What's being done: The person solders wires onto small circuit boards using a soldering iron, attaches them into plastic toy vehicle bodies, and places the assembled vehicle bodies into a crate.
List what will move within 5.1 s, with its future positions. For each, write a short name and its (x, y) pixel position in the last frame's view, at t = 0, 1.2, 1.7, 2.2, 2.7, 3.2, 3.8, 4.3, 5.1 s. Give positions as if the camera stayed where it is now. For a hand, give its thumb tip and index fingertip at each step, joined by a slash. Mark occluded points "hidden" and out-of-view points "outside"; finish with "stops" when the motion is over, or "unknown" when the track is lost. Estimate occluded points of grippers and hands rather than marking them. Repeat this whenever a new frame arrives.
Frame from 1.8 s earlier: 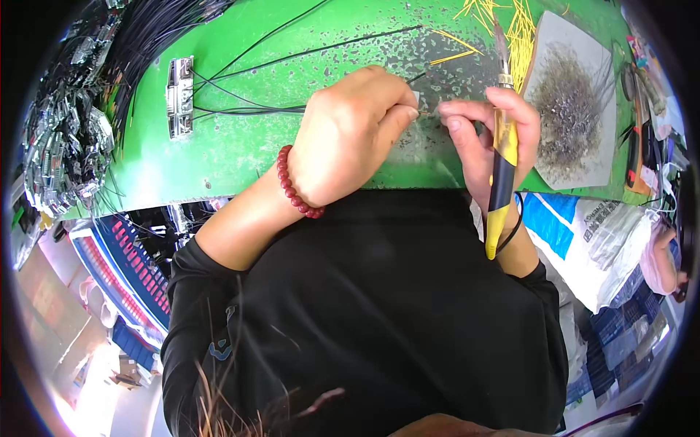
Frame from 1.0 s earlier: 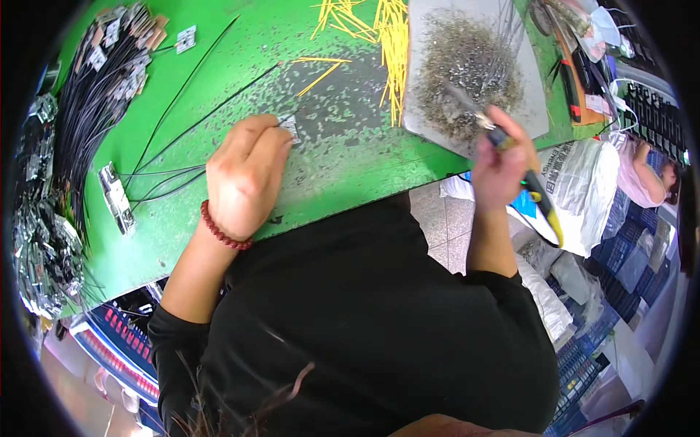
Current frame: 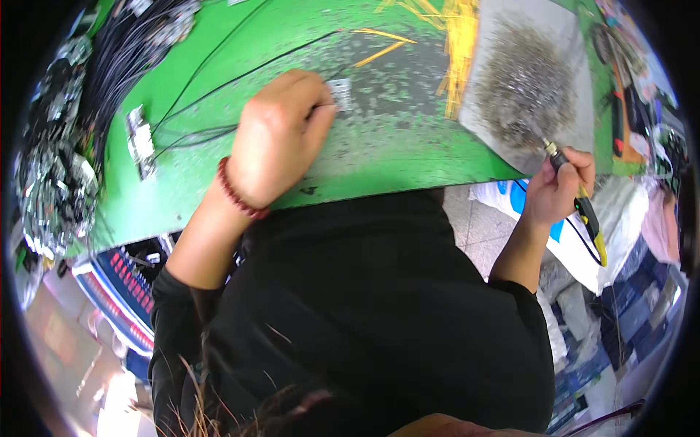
yellow and black soldering iron: (569, 180) (464, 159) (465, 159) (459, 158) (465, 158) (403, 94) (393, 112) (431, 127) (422, 120)
left hand: (323, 106)/(321, 101) (330, 101)/(328, 98) (333, 98)/(326, 97) (335, 99)/(327, 98) (336, 98)/(327, 96) (334, 98)/(327, 95) (336, 104)/(330, 91) (332, 100)/(328, 93) (335, 109)/(332, 104)
right hand: (560, 163)/(561, 152) (418, 141)/(432, 123) (423, 140)/(436, 123) (414, 142)/(430, 122) (431, 142)/(452, 115) (373, 72)/(347, 40) (362, 91)/(340, 57) (373, 98)/(387, 63) (359, 102)/(371, 56)

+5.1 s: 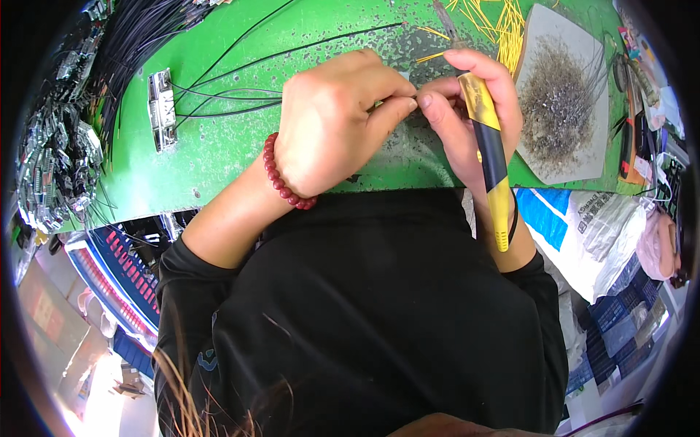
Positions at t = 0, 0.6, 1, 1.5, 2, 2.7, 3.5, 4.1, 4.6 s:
yellow and black soldering iron: (483, 126) (520, 161) (504, 159) (504, 160) (498, 159) (509, 145) (511, 144) (477, 106) (486, 124)
small white circuit board: (406, 81) (402, 89) (403, 88) (404, 88) (405, 87) (402, 86) (396, 93) (397, 91) (402, 89)
left hand: (398, 100)/(398, 94) (391, 82)/(384, 84) (389, 83)/(382, 84) (389, 81)/(383, 86) (392, 81)/(381, 86) (388, 80)/(379, 84) outside (369, 79)/(370, 71) (386, 89)/(381, 83)
right hand: (424, 97)/(446, 57) (516, 146)/(499, 101) (470, 143)/(485, 126) (470, 145)/(487, 126) (461, 142)/(479, 124) (476, 129)/(500, 106) (481, 127)/(502, 105) (418, 80)/(436, 45) (434, 92)/(459, 62)

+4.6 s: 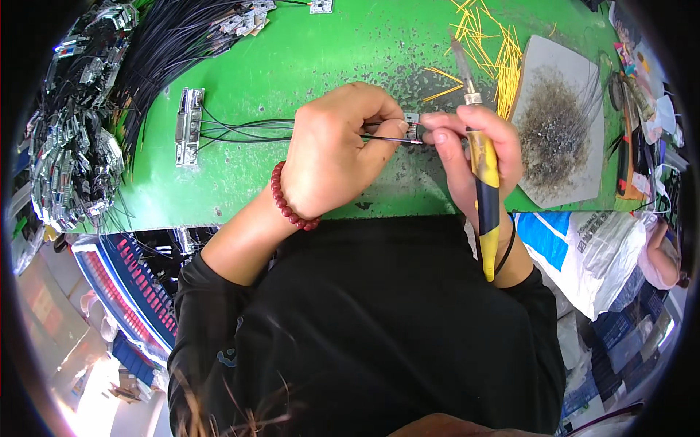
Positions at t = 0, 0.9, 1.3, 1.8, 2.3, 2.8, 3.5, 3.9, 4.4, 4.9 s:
yellow and black soldering iron: (482, 158) (475, 154) (483, 145) (442, 148) (553, 195) (586, 219) (514, 210) (501, 201) stops
chrome light bar with black wires: (189, 127) (190, 130) (190, 130) (192, 130) (210, 120) (231, 118) (208, 124) stops
left hand: (396, 127)/(391, 123) (395, 133)/(394, 130) (394, 137)/(392, 136) (402, 141)/(399, 137) (404, 133)/(405, 131) (391, 135)/(392, 132) (400, 132)/(398, 131) stops
right hand: (438, 130)/(460, 104) (433, 123)/(436, 104) (436, 117)/(433, 98) (417, 138)/(411, 113) (551, 187)/(545, 150) (582, 194)/(586, 192) (490, 194)/(505, 183) (470, 182)/(485, 170) stops

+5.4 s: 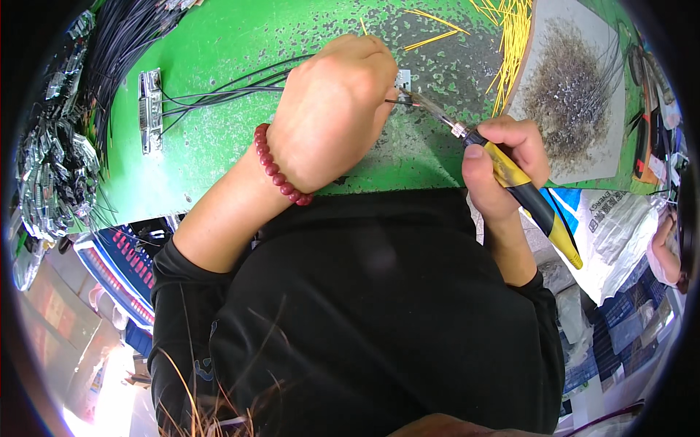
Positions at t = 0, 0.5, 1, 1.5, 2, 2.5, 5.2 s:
yellow and black soldering iron: (505, 170) (506, 155) (492, 119) (481, 119) (482, 134) (464, 123) (517, 168)
chrome light bar with black wires: (151, 111) (145, 116) (142, 118) (139, 119) (137, 118) (140, 118) (145, 117)
right hand: (461, 146)/(483, 131) (456, 116)/(471, 79) (437, 87)/(453, 49) (430, 83)/(433, 51) (430, 99)/(438, 71) (414, 86)/(421, 56) (489, 150)/(498, 131)

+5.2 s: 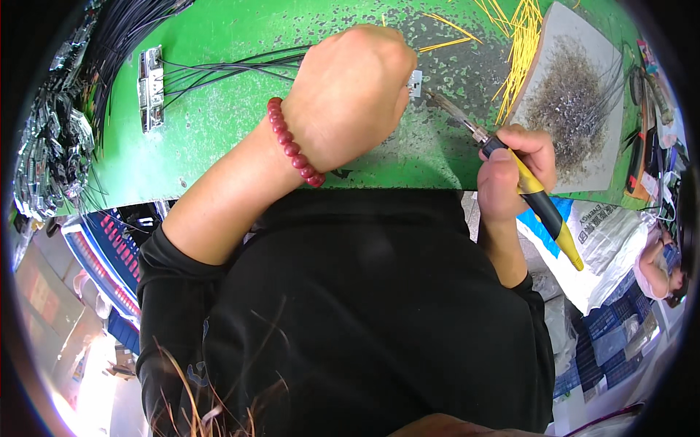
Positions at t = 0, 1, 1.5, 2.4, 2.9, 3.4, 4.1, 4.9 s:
yellow and black soldering iron: (516, 173) (512, 173) (516, 175) (524, 165) (576, 158) hidden (664, 114) outside
chrome light bar with black wires: (151, 90) (152, 89) (151, 89) (148, 87) (131, 91) (139, 90) stops
left hand: (391, 77)/(386, 79) (397, 77)/(390, 74) (403, 74)/(390, 70) (393, 79)/(382, 75) (390, 97)/(395, 76) (273, 59)/(267, 44) unknown
right hand: (491, 154)/(500, 136) (479, 143)/(491, 132) (494, 154)/(506, 141) (505, 150)/(528, 129) (554, 94)/(554, 80) unknown

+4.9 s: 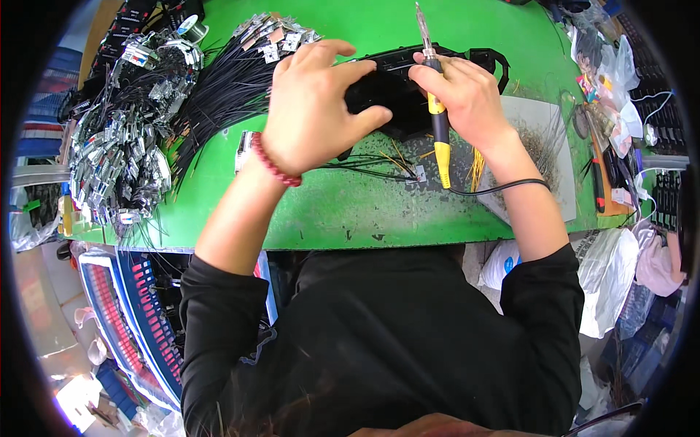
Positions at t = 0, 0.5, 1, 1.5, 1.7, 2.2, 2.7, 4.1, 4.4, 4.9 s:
yellow and black soldering iron: (436, 101) (434, 101) (456, 111) (472, 185) (476, 188) (469, 193) (475, 188) (472, 186) (472, 179) (472, 185)
black plastic toy vehicle body: (402, 96) (406, 95) (395, 104) (381, 124) stops
left hand: (376, 110)/(367, 68) (391, 156)/(392, 98) (409, 158)/(417, 147) (419, 173)/(420, 167) (414, 169)/(416, 166) (415, 166)/(414, 164) (418, 166)/(415, 166) (418, 169)/(416, 167) (419, 173)/(415, 172) (412, 171)/(415, 166)
right hand: (428, 80)/(419, 75) (427, 82)/(420, 73) (434, 83)/(428, 64) (438, 166)/(455, 148) (444, 168)/(462, 150) (436, 172)/(446, 160) (444, 168)/(455, 154) (440, 173)/(452, 150) (432, 174)/(444, 145) (436, 172)/(445, 149)

